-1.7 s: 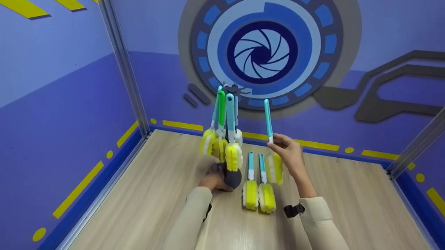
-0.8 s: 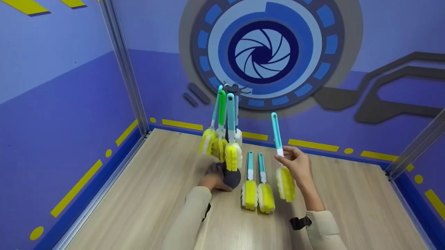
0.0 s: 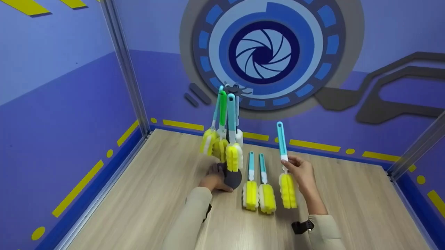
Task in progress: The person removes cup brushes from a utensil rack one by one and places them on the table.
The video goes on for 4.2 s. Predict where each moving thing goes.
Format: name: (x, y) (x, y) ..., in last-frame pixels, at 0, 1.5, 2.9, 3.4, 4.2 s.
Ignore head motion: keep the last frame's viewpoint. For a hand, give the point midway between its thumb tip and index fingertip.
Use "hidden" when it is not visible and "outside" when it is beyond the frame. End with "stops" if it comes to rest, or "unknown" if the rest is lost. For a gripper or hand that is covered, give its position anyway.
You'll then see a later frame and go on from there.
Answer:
teal-handled yellow sponge brush: (284, 165) (282, 183) (281, 185) stops
right hand: (286, 161) (287, 177) (286, 180) stops

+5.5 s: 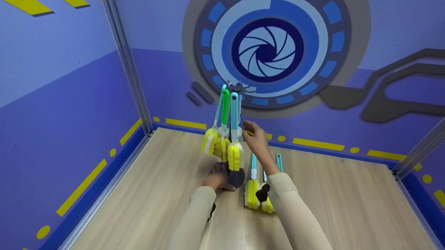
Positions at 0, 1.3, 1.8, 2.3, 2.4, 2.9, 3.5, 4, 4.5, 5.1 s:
white sponge brush with pale blue handle: (241, 123) (244, 123) (245, 124) (245, 123) (245, 123) (247, 124) (254, 119) (261, 120) (266, 124) (270, 130)
right hand: (246, 129) (243, 120) (244, 121) (245, 122) (245, 121) (247, 121) (254, 114) (261, 118) (267, 123) (271, 129)

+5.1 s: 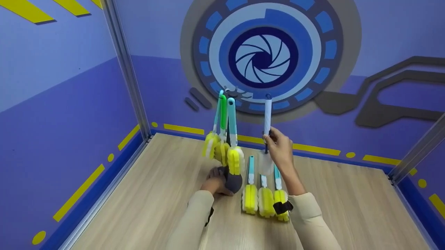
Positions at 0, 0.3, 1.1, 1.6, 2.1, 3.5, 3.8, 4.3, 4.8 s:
white sponge brush with pale blue handle: (267, 135) (268, 138) (270, 151) (282, 156) (293, 158) (302, 175) (303, 178) (303, 181) (301, 182)
right hand: (267, 134) (269, 136) (272, 149) (283, 153) (294, 155) (303, 168) (304, 171) (304, 178) (302, 179)

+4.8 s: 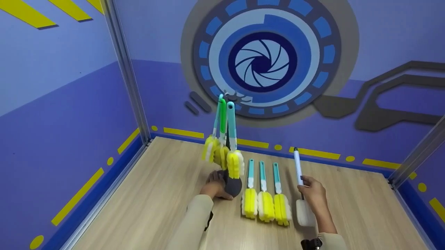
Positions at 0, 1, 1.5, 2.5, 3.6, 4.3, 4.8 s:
white sponge brush with pale blue handle: (301, 186) (294, 190) (291, 192) stops
right hand: (302, 183) (297, 188) (295, 190) (293, 191) (295, 188) (278, 183) (252, 186)

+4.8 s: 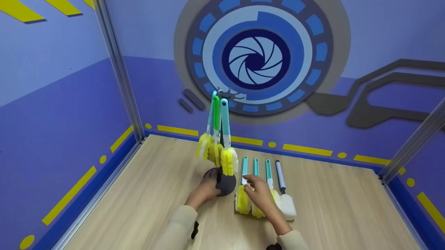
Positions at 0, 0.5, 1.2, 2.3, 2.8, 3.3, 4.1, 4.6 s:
left hand: (220, 182) (207, 179) (198, 180) (217, 163) (224, 151) (224, 143) (224, 135) (231, 135)
right hand: (246, 183) (221, 183) (221, 180) (218, 182) (215, 185) unknown

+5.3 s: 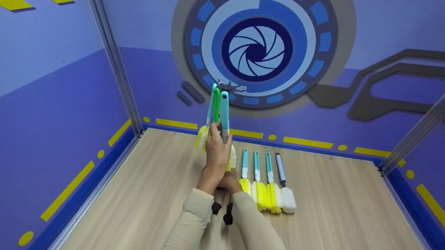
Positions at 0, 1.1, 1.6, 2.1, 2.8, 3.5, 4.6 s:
teal-handled yellow sponge brush: (226, 134) (222, 140) (222, 140) (218, 139) (198, 144) (187, 156) (190, 165)
left hand: (230, 132) (226, 139) (226, 138) (222, 138) (202, 143) (191, 155) (192, 163)

